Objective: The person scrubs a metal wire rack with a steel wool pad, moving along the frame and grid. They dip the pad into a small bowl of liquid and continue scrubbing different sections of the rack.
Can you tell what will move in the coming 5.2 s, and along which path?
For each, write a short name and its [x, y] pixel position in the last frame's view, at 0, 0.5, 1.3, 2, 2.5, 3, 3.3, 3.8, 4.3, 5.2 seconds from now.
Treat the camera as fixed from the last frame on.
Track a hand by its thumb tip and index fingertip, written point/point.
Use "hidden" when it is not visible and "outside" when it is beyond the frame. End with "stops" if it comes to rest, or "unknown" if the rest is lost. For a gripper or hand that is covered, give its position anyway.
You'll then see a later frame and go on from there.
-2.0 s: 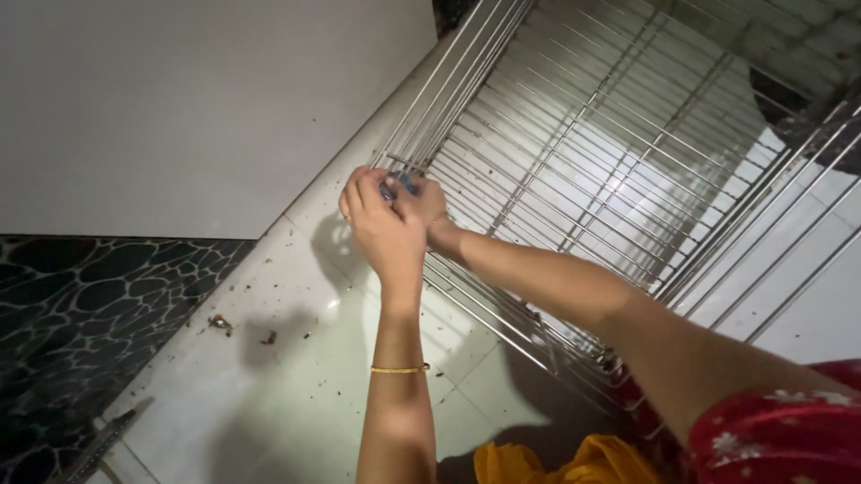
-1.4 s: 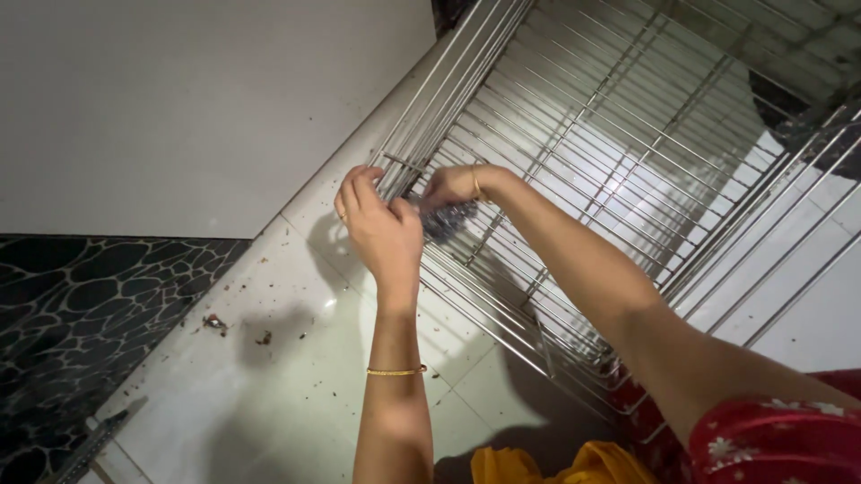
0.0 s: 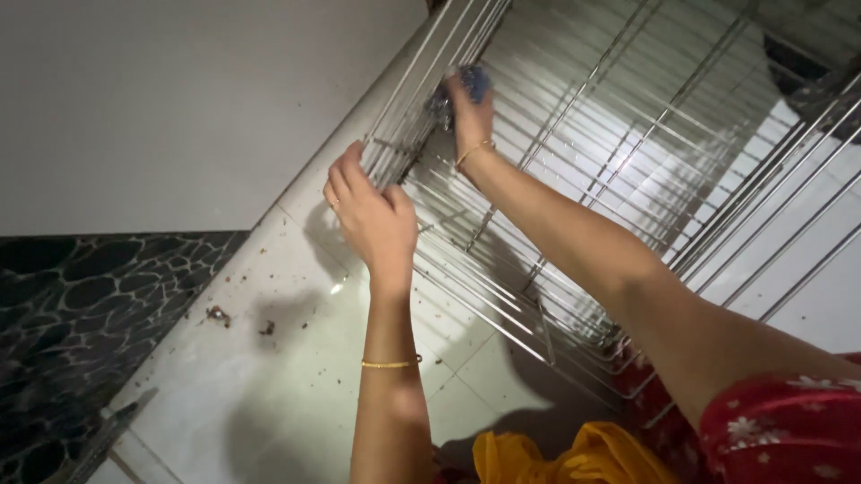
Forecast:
steel wire basket rack: [605, 155] [608, 135] [604, 139] [606, 155] [594, 161] [592, 168] [601, 162] [592, 169] [584, 162] [582, 164]
steel wool pad with blue scrubber: [460, 91] outside [449, 91] [497, 62] [480, 91] [526, 131] [488, 78] [527, 36] [451, 96] outside
left hand: [384, 188]/[356, 141] [398, 191]/[359, 141] [400, 190]/[364, 140] [398, 190]/[361, 142] [411, 189]/[338, 150] [405, 183]/[335, 142] [406, 187]/[346, 136] [398, 197]/[345, 152] [401, 203]/[336, 160] [402, 197]/[349, 159]
right hand: [451, 80]/[464, 75] outside [435, 110]/[443, 75] [477, 97]/[499, 57] [493, 112]/[479, 85] [532, 155]/[527, 134] [490, 122]/[474, 98] [528, 55]/[528, 17] [442, 92]/[446, 58] outside

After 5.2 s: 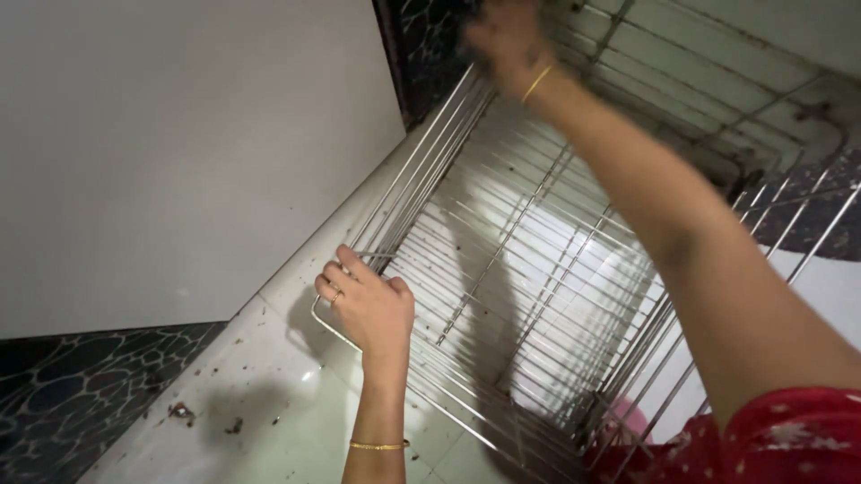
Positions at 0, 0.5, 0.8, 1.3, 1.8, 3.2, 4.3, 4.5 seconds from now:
steel wire basket rack: [545, 249] [559, 239] [550, 244] [546, 241] [549, 240] [540, 261] [581, 265] [585, 269]
steel wool pad with blue scrubber: [475, 38] [478, 53] [451, 98] [410, 168] hidden [539, 197] [848, 312] [703, 363]
left hand: [386, 281]/[339, 249] [388, 275]/[342, 243] [387, 275]/[337, 244] [387, 276]/[335, 242] [387, 275]/[334, 242] [369, 261]/[323, 215] [689, 436]/[667, 374] [670, 378]/[663, 357]
right hand: [479, 68]/[470, 59] [481, 60]/[464, 49] [396, 191]/[382, 183] [431, 189]/[408, 185] [440, 146]/[427, 134] [539, 223]/[528, 191] [834, 318]/outside [709, 360]/[724, 340]

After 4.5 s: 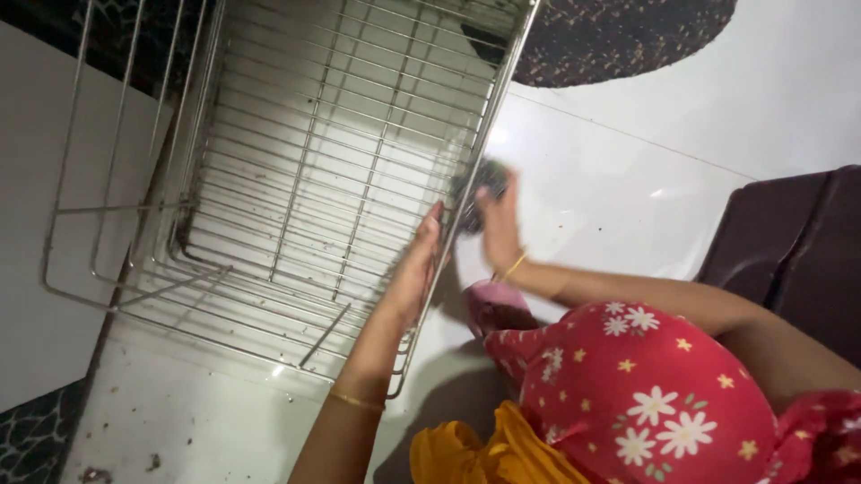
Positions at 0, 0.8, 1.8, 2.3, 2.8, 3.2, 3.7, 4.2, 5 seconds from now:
steel wire basket rack: [323, 155] [322, 154] [314, 158] [312, 151] [313, 139] [306, 145] [298, 167] [299, 174] [306, 177]
steel wool pad with blue scrubber: [482, 191] [476, 197] [488, 114] [502, 66] [499, 83] [477, 127] [445, 248] [450, 240] [441, 271]
left hand: [434, 222]/[446, 202] [384, 210]/[413, 206] [407, 218]/[427, 222] [411, 215]/[428, 219] [415, 213]/[437, 235] [414, 213]/[435, 232] [403, 218]/[423, 223] [402, 220]/[422, 225] [384, 215]/[397, 218]
right hand: [481, 186]/[494, 160] [483, 180]/[488, 169] [482, 111]/[503, 91] [497, 70]/[513, 52] [493, 78]/[508, 67] [475, 107]/[493, 96] [436, 234]/[449, 218] [441, 220]/[457, 206] [424, 265]/[439, 247]

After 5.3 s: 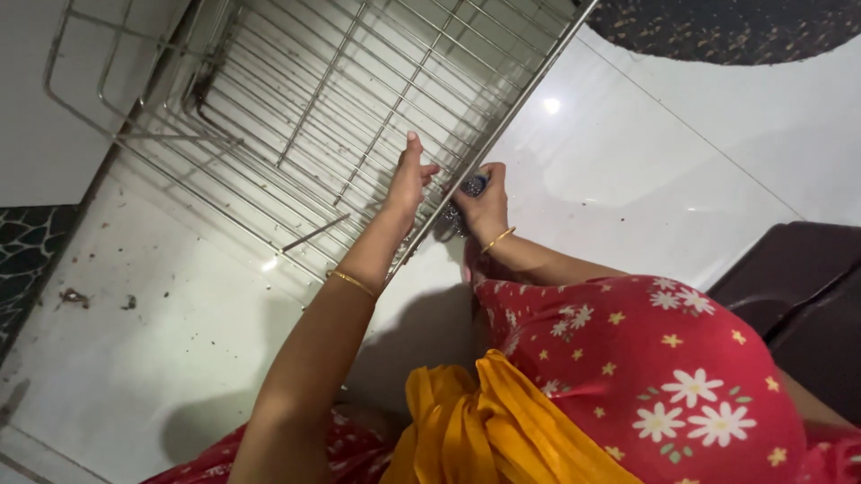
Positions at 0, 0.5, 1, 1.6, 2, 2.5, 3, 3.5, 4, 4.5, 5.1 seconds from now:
steel wire basket rack: [343, 81] [331, 104] [318, 124] [300, 126] [297, 124] [295, 115] [300, 105] [298, 103] [294, 98] [299, 100] [296, 123]
steel wool pad with blue scrubber: [464, 199] [620, 89] [580, 125] [396, 209] [390, 212] [386, 230] [403, 205] [424, 178] [420, 173] [417, 182] [422, 210]
left hand: [410, 136]/[415, 144] [433, 223]/[433, 196] [404, 257]/[417, 221] [356, 216]/[371, 176] [344, 218]/[362, 182] [347, 218]/[362, 182] [352, 225]/[361, 189] [345, 225]/[364, 187] stops
right hand: [448, 187]/[477, 175] [584, 83]/[595, 70] [573, 122]/[586, 91] [417, 232]/[391, 220] [405, 236]/[381, 227] [401, 245]/[381, 238] [417, 230]/[392, 226] [435, 207]/[416, 199] [436, 195]/[412, 180] [438, 196]/[417, 176] [423, 215]/[427, 194]

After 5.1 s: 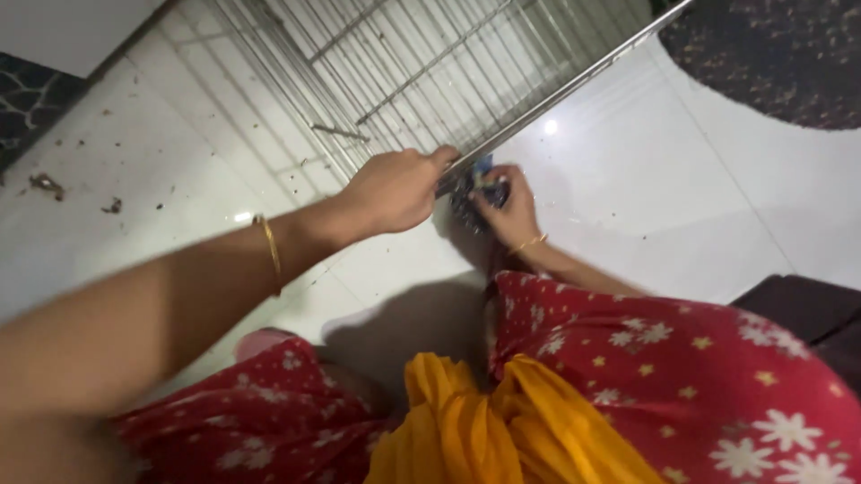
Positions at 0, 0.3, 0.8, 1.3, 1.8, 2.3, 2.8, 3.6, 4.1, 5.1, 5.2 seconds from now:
steel wire basket rack: [417, 56] [398, 72] [345, 53] [342, 35] [372, 11] [382, 24] [381, 31] [399, 13] [402, 16] outside outside
steel wool pad with blue scrubber: [479, 192] [503, 184] [460, 181] [431, 198] [436, 178] [414, 200] [456, 188] [464, 170] [502, 154] [508, 139] [471, 157]
left hand: [421, 188]/[449, 154] [427, 205]/[439, 156] [438, 200]/[449, 164] [420, 201]/[438, 169] [410, 180]/[428, 167] [416, 184]/[434, 171] [411, 192]/[431, 177] [416, 194]/[435, 179] [418, 195]/[437, 181] [416, 190]/[434, 178] [416, 188]/[434, 176]
right hand: [477, 197]/[491, 178] [499, 170]/[501, 156] [439, 178]/[464, 167] [406, 198]/[442, 189] [409, 181]/[438, 173] [386, 206]/[414, 195] [449, 188]/[471, 188] [449, 175]/[470, 162] [480, 155]/[503, 148] [494, 134]/[521, 128] [464, 151]/[486, 144]

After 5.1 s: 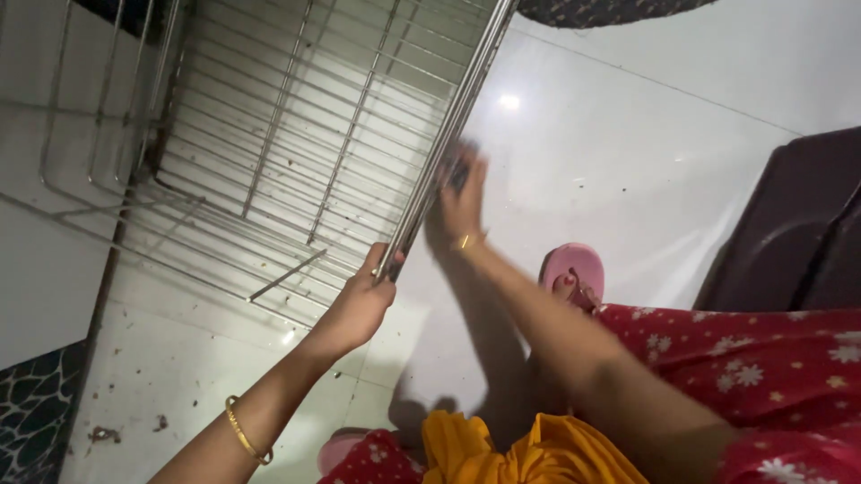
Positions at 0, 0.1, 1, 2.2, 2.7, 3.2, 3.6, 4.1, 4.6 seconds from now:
steel wire basket rack: [276, 134] [276, 120] [300, 123] [292, 113] [294, 75] [320, 62] [319, 48] [321, 33] [321, 34]
steel wool pad with blue scrubber: [457, 167] [437, 203] [474, 175] [471, 115] [483, 97] [528, 34] outside [506, 35] outside
left hand: [390, 286]/[402, 261] [390, 282]/[402, 258] [397, 277]/[406, 256] [401, 268]/[405, 252] [410, 225]/[402, 208] [437, 153]/[441, 125] [486, 94]/[493, 68] [484, 97]/[493, 76] [480, 106]/[493, 86]
right hand: [443, 171]/[462, 149] [427, 203]/[442, 183] [466, 175]/[483, 154] [462, 114]/[507, 83] [484, 90]/[505, 69] [523, 16]/[535, 16] outside [507, 6]/[516, 7] outside

